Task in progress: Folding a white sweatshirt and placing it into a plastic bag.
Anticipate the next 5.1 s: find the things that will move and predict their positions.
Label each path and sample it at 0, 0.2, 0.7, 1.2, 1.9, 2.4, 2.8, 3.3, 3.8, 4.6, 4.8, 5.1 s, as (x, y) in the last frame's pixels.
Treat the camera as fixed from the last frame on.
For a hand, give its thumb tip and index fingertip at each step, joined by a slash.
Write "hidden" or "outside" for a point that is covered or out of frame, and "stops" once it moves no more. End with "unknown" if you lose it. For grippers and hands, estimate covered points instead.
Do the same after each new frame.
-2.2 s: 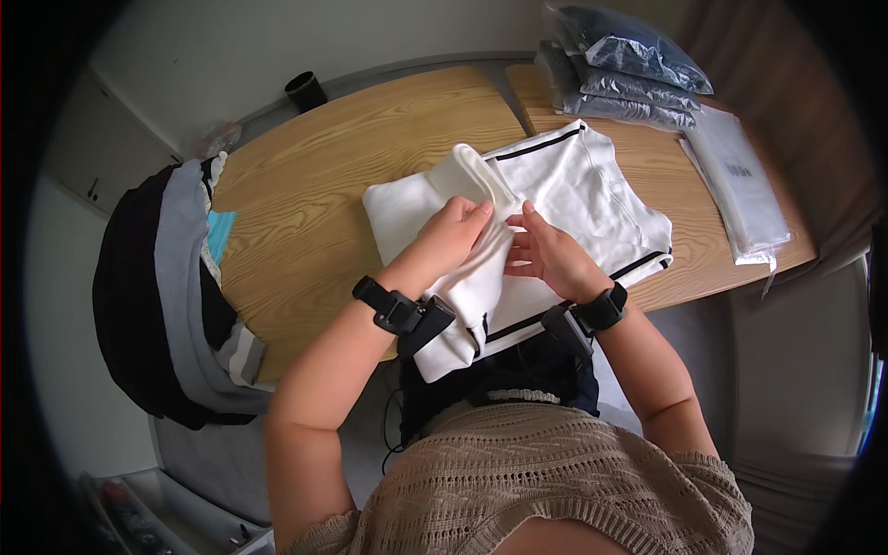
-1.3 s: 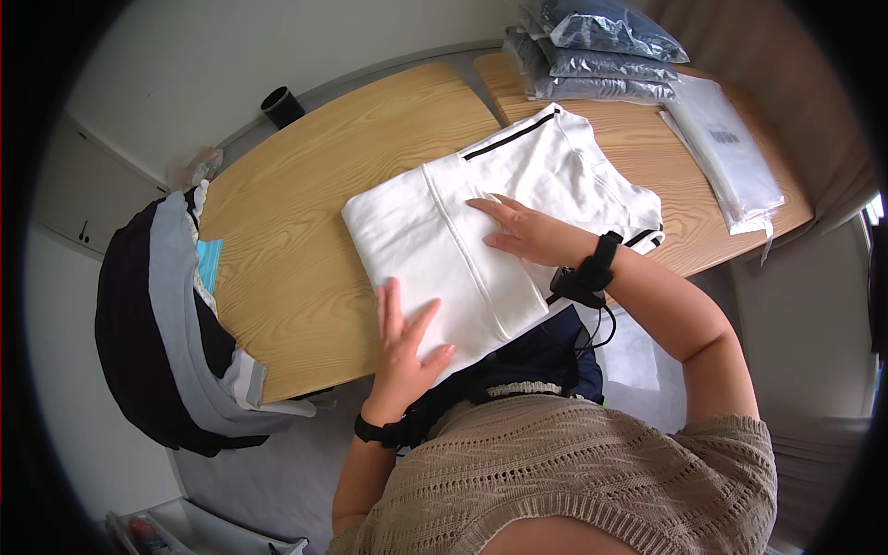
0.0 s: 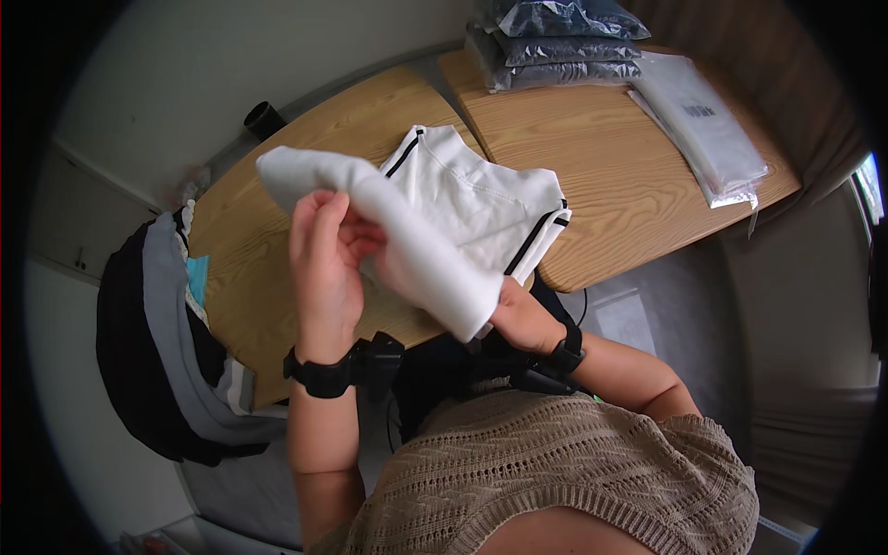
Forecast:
white sweatshirt with black stripes: (430, 222) (453, 211) (463, 212) (454, 219) (424, 138) (468, 219) (468, 221) (477, 220) (475, 214) stops
clear plastic zip bag: (701, 122) (701, 122) (701, 122) (701, 122) (701, 122) (701, 122) (701, 122) (701, 122) (701, 122) (707, 115) (715, 89) (706, 78)
left hand: (341, 199)/(346, 189) (446, 193)/(432, 162) (464, 224)/(453, 182) (397, 152)/(376, 159) (314, 126)/(319, 116) (354, 319)/(368, 276) (378, 307)/(405, 269) (414, 332)/(429, 302) (414, 326)/(426, 301) stops
right hand: (466, 302)/(446, 280) (508, 245)/(475, 237) (505, 283)/(505, 295) (551, 199)/(572, 182) (562, 142)/(556, 90) (598, 278)/(574, 265) (576, 266)/(550, 237) (614, 255)/(589, 236) (707, 151)/(710, 148) (728, 150)/(730, 155) (740, 135)/(737, 139) (723, 121)/(729, 126)

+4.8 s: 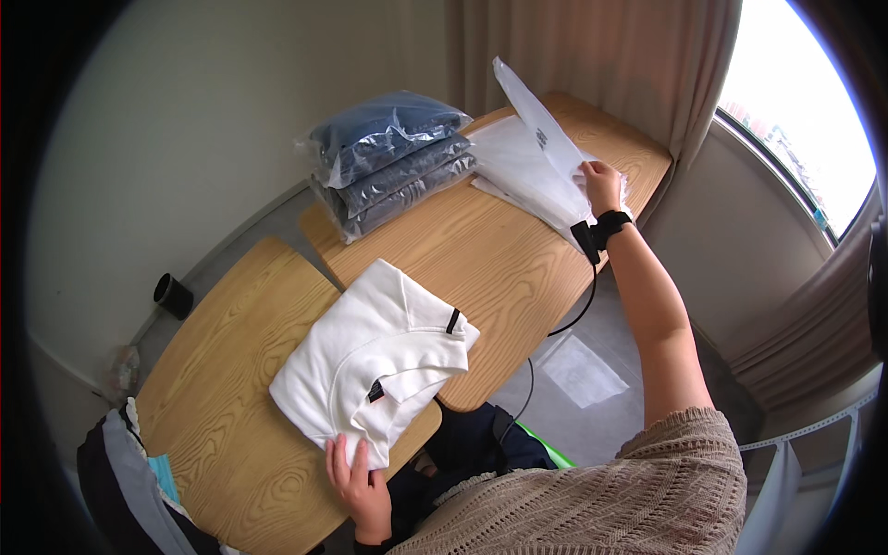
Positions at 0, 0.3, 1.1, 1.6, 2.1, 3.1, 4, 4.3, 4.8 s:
white sweatshirt with black stripes: (375, 358) (375, 358) (375, 358) (375, 358) (375, 358) (378, 355) (447, 363) (411, 375) (341, 449)
clear plastic zip bag: (547, 136) (534, 133) (551, 152) (454, 198) (350, 386) (252, 452) (233, 450) stops
left hand: (367, 467)/(363, 444) (368, 467)/(363, 444) (370, 464)/(363, 440) (384, 467)/(362, 443) (376, 496)/(335, 453) (202, 480)/(210, 475) (371, 386)/(380, 389) (339, 426)/(344, 411) (294, 510)/(292, 496)
right hand: (584, 164)/(583, 169) (562, 165)/(569, 165) (592, 161)/(587, 164) (440, 284)/(440, 294) (362, 493)/(365, 496) (429, 319)/(436, 315) (535, 319)/(517, 318) (497, 351)/(480, 320) (393, 409)/(384, 372)

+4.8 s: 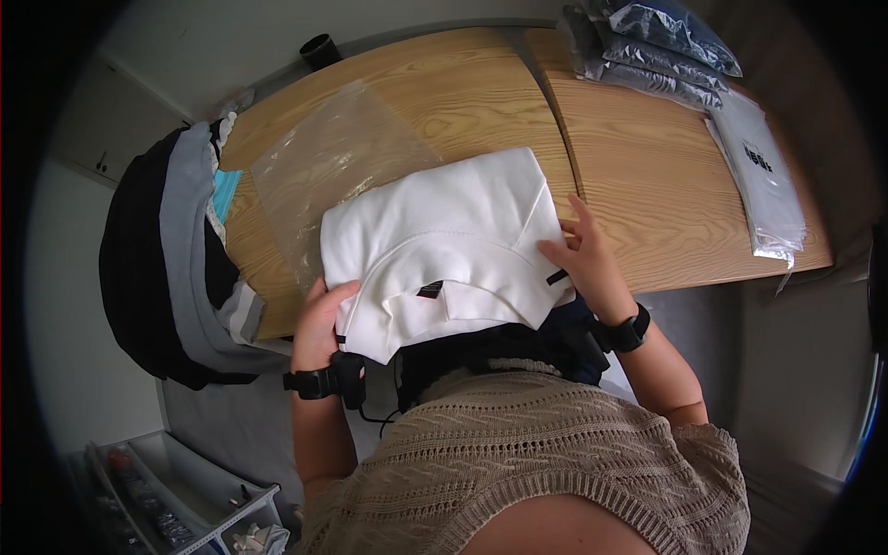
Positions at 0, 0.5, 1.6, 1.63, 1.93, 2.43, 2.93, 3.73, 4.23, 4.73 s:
white sweatshirt with black stripes: (444, 250) (442, 250) (489, 244) (489, 244) (492, 245) (510, 234) (516, 214) (562, 237) (630, 227) (503, 253)
clear plastic zip bag: (340, 166) (340, 166) (340, 166) (340, 166) (340, 166) (340, 166) (340, 166) (340, 166) (349, 201) (339, 180)
left hand: (353, 283)/(357, 267) (352, 289)/(352, 260) (460, 274)/(416, 194) (460, 273)/(416, 194) (457, 268)/(416, 189) (503, 270)/(466, 181) (540, 282)/(529, 196) (455, 294)/(456, 252) (348, 291)/(354, 277) (354, 272)/(374, 235)
right hand: (541, 245)/(553, 206) (464, 298)/(442, 263) (544, 257)/(573, 200) (543, 257)/(574, 196) (562, 271)/(587, 205) (558, 248)/(538, 252) (541, 252)/(530, 232) (581, 270)/(578, 233) (648, 298)/(652, 274) (551, 311)/(543, 275)

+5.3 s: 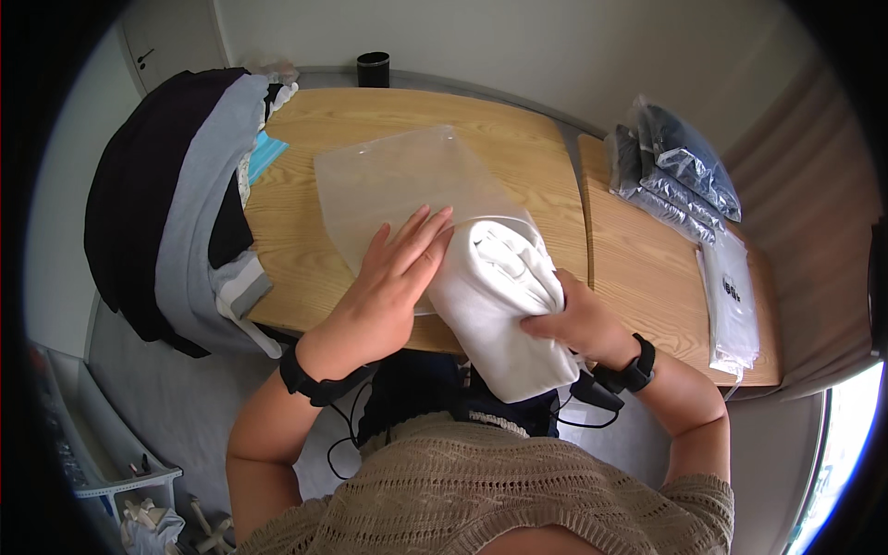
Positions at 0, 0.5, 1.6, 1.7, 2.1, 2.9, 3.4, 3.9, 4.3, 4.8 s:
white sweatshirt with black stripes: (499, 302) (482, 228) (475, 225) (448, 231) (439, 241) (433, 223) (405, 177) (405, 184) (397, 180) (389, 181)
clear plastic zip bag: (413, 201) (458, 174) (485, 199) (467, 210) (459, 226) (435, 223) (427, 211) (434, 214) (432, 209) (419, 211)
left hand: (403, 284)/(449, 230) (528, 295)/(572, 263) (423, 323)/(427, 297) (412, 329)/(423, 305) (395, 334)/(398, 319) (380, 341)/(375, 334) (377, 344)/(373, 338) (405, 344)/(407, 336) (418, 338)/(419, 331) (397, 353)/(395, 349)
right hand: (522, 333)/(520, 293) (517, 271)/(501, 257) (480, 250)/(505, 219) (476, 246)/(496, 222) (502, 266)/(505, 240) (400, 286)/(367, 261) (383, 250)/(344, 214) (435, 199)/(444, 159) (413, 188)/(430, 157) (403, 244)/(394, 205)

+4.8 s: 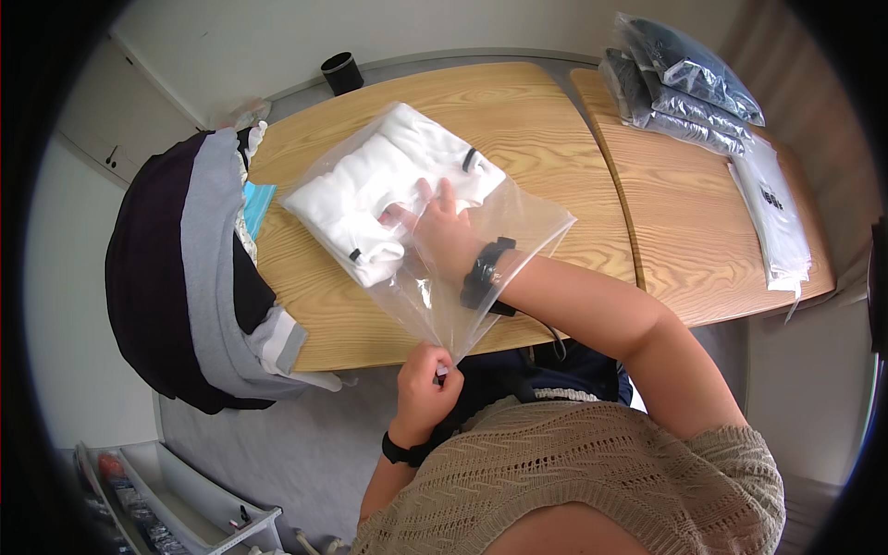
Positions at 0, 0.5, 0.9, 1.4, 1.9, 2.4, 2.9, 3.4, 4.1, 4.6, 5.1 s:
white sweatshirt with black stripes: (388, 189) (368, 193) (374, 191) (372, 191) (371, 203) (375, 201) (369, 202) (368, 204) (376, 208) (369, 206) (389, 204)
clear plastic zip bag: (425, 222) (412, 227) (408, 225) (402, 226) (412, 236) (418, 226) (410, 231) (412, 243) (417, 244) (418, 243) (432, 243)
left hand: (449, 365)/(446, 363) (446, 361)/(436, 362) (440, 361)/(430, 363) (436, 373)/(430, 375) (467, 372)/(460, 371) (473, 365)/(466, 362) (456, 355)/(445, 347) (307, 278)/(338, 257) (336, 264)/(341, 259) (335, 265)/(340, 256) (353, 259)/(352, 246)
right hand: (425, 247)/(402, 211) (387, 232)/(367, 200) (329, 257)/(320, 239) (349, 295)/(327, 275) (406, 190)/(392, 161) (401, 175)/(399, 154) (401, 184)/(395, 153) (360, 298)/(332, 267) (424, 232)/(439, 189) (425, 223)/(458, 186) (635, 285)/(617, 277)

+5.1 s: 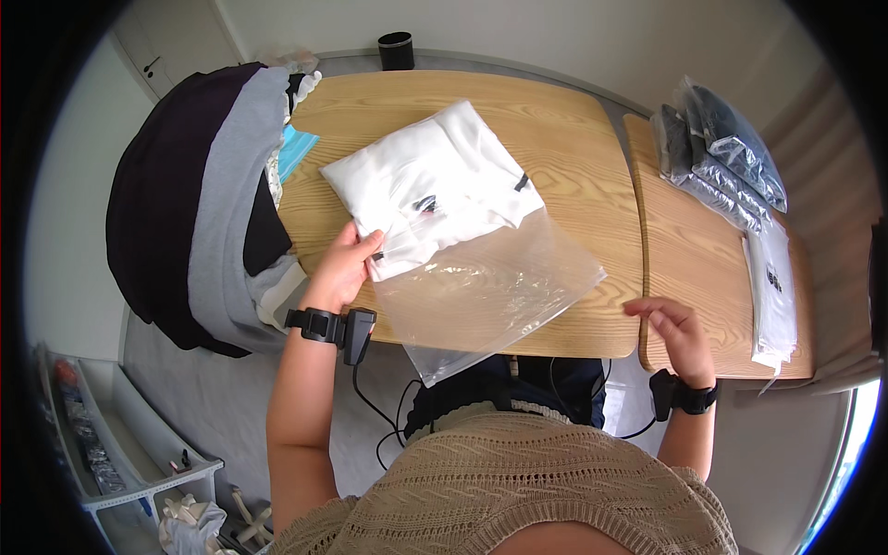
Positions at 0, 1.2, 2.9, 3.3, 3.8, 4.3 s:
white sweatshirt with black stripes: (430, 187) (551, 173) (562, 265) (564, 264) (561, 272) (550, 285)
clear plastic zip bag: (461, 236) (563, 181) (559, 310) (560, 305) (562, 284) (557, 301)
left hand: (381, 230)/(380, 218) (407, 144)/(425, 134) (453, 336)/(472, 319) (458, 334)/(468, 329) (451, 298)/(454, 321) (414, 287)/(425, 313)
right hand: (644, 320)/(629, 310) (776, 203)/(747, 188) (632, 351)/(624, 341) (637, 351)/(624, 351) (659, 320)/(637, 340) (671, 316)/(654, 338)

